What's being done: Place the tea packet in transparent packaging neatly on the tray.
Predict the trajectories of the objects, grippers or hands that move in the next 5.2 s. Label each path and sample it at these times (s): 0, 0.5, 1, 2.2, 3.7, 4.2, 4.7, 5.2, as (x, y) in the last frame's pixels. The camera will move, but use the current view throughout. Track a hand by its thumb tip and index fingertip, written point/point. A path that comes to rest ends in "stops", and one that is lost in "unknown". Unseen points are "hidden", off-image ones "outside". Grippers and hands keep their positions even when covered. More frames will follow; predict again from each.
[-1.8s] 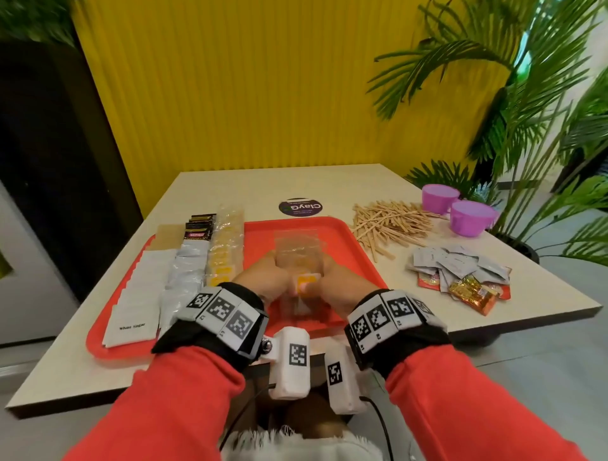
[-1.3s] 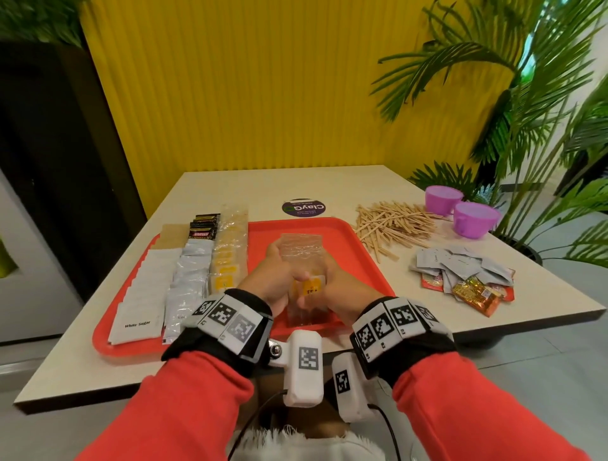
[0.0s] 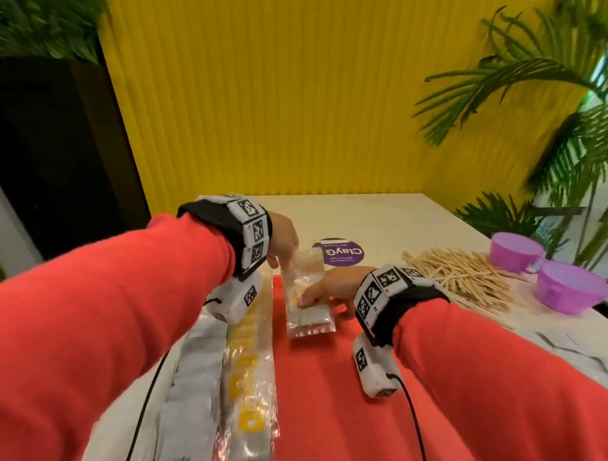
stack of clear tea packets with yellow labels: (307, 293) (296, 292) (295, 296) (298, 327) (299, 340) (300, 337) (300, 349) (298, 346)
left hand: (294, 266)/(293, 264) (284, 266)/(279, 259) (286, 255)/(291, 249) (289, 275)/(295, 276) (314, 293)/(293, 265) (296, 258)/(284, 274) (286, 256)/(277, 271) (264, 242)/(257, 256)
right hand: (298, 308)/(304, 300) (281, 304)/(294, 301) (283, 307)/(299, 303) (290, 330)/(311, 328) (301, 348)/(327, 360) (309, 266)/(307, 297) (318, 266)/(317, 294) (314, 248)/(322, 274)

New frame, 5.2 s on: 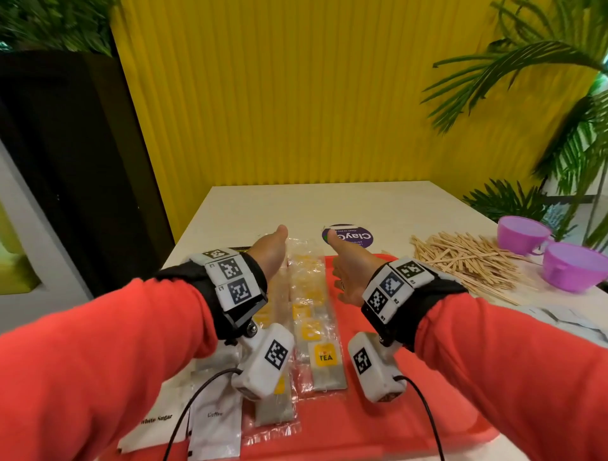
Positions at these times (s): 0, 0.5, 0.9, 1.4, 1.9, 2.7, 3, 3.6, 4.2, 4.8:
stack of clear tea packets with yellow labels: (313, 321) (310, 318) (312, 316) (310, 311) (304, 331) (308, 340) (314, 336) (315, 337) (315, 346) (243, 389)
left hand: (280, 224)/(272, 239) (278, 225)/(269, 239) (295, 217)/(288, 234) (287, 219)/(273, 230) (277, 332)/(276, 314) (284, 369)/(283, 328) (291, 322)/(288, 307) (309, 347)/(300, 302) (304, 321)/(294, 295) (181, 392)/(167, 393)
right hand: (327, 229)/(334, 255) (319, 226)/(322, 252) (321, 225)/(324, 253) (314, 223)/(320, 249) (319, 347)/(317, 302) (323, 369)/(313, 300) (318, 321)/(329, 320) (336, 335)/(340, 353) (335, 335)/(338, 341) (261, 421)/(245, 420)

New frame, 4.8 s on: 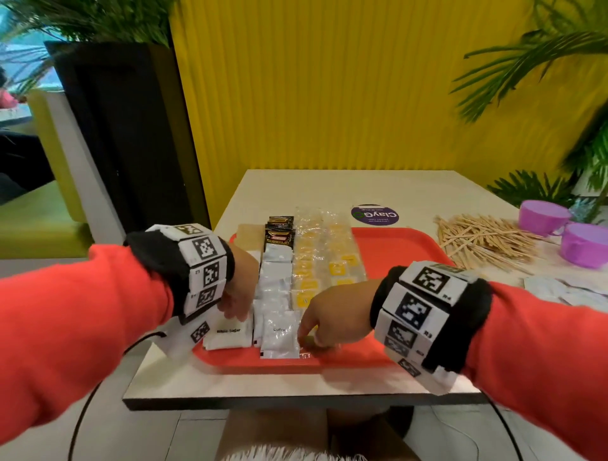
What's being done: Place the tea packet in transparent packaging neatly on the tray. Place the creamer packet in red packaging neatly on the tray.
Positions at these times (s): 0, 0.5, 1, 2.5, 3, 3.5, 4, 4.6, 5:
right hand: (314, 332)/(297, 337) (304, 317)/(288, 314) (298, 306)/(297, 305) (317, 236)/(316, 243) (527, 263)/(517, 254) outside (595, 366)/(586, 325) outside outside

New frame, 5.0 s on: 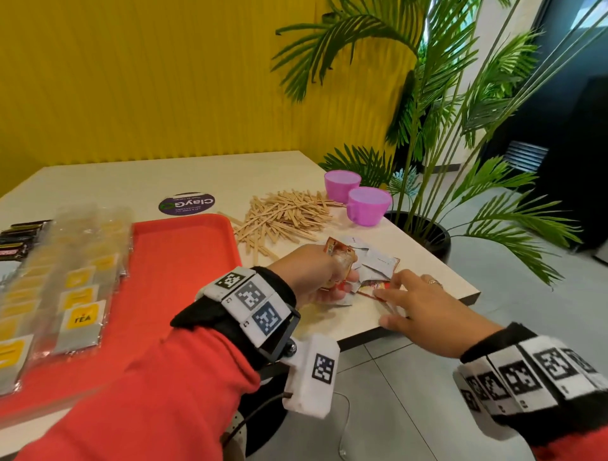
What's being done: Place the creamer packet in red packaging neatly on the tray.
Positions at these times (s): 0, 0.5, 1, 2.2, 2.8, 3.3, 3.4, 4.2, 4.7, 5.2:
bunch of red and gold creamer packets: (339, 257) (356, 264) (346, 257) (379, 266) (367, 266) (380, 273) (379, 272) (340, 245) (330, 248) (326, 247)
red creamer packet: (378, 291) (371, 307) (367, 258) hidden hidden hidden hidden hidden hidden hidden
red creamer packet: (394, 263) (394, 263) hidden (397, 266) (418, 286) (417, 294) (420, 292) (346, 246) stops
left hand: (336, 278)/(354, 265) (355, 280)/(362, 281) (385, 283)/(379, 269) (384, 287)/(393, 286) (375, 282)/(380, 283) (389, 281)/(394, 287) (387, 278)/(388, 282) (360, 266)/(363, 258) (329, 269)/(335, 249) (320, 259)/(325, 247)
right hand: (372, 314)/(364, 286) (383, 319)/(383, 317) (380, 257)/(388, 255) (405, 277)/(387, 240) (429, 296)/(409, 281) (422, 295)/(404, 287) (435, 287)/(417, 286) (343, 270)/(332, 216) (331, 275)/(328, 215) (334, 274)/(326, 218)

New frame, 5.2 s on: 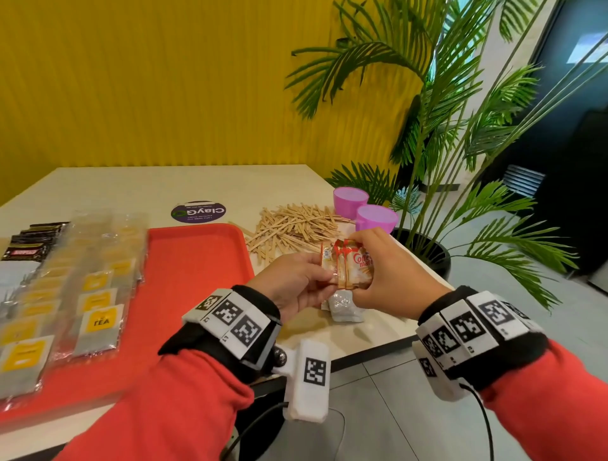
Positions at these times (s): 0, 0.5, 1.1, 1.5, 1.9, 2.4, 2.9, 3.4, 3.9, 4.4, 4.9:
bunch of red and gold creamer packets: (346, 264) (346, 262) (339, 267) (328, 266) (306, 260) (275, 240) (270, 244) (277, 251) (295, 267) (297, 265) (299, 271)
red creamer packet: hidden (311, 300) (311, 300) (311, 300) (311, 300) (307, 299) (294, 317) (308, 345) (313, 279) (313, 269) (313, 269)
left hand: (335, 274)/(340, 263) (328, 251)/(341, 244) (337, 239)/(325, 218) (343, 246)/(352, 247) (307, 262)/(313, 238) (274, 258)/(276, 212) (269, 262)/(274, 233) (276, 272)/(279, 241) (311, 299)/(317, 243) (306, 293)/(315, 275) (280, 244)/(304, 257)
right hand: (347, 290)/(341, 235) (350, 287)/(341, 230) (339, 297)/(323, 236) (322, 286)/(320, 238) (302, 284)/(311, 219) (311, 295)/(314, 298) (308, 342)/(282, 307) (304, 357)/(291, 347) (321, 261)/(316, 263) (297, 268)/(298, 254) (298, 264)/(300, 255)

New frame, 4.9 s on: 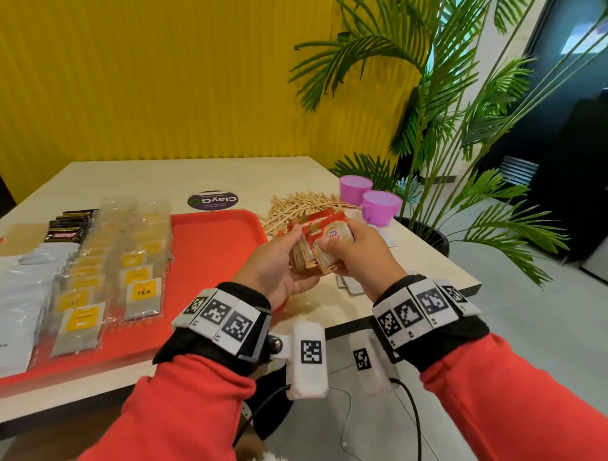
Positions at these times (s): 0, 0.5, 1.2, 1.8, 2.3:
bunch of red and gold creamer packets: (318, 243) (309, 244) (297, 237) (292, 235) (287, 232)
red creamer packet: (333, 239) (323, 245) (311, 248) (301, 248) (295, 243)
left hand: (302, 220)/(321, 233) (286, 215)/(304, 223) (296, 226)/(304, 217) (286, 223)/(302, 217) (283, 211)/(296, 207)
right hand: (318, 237)/(319, 228) (309, 243)/(308, 231) (298, 249)/(298, 243) (291, 245)/(291, 208) (287, 237)/(296, 196)

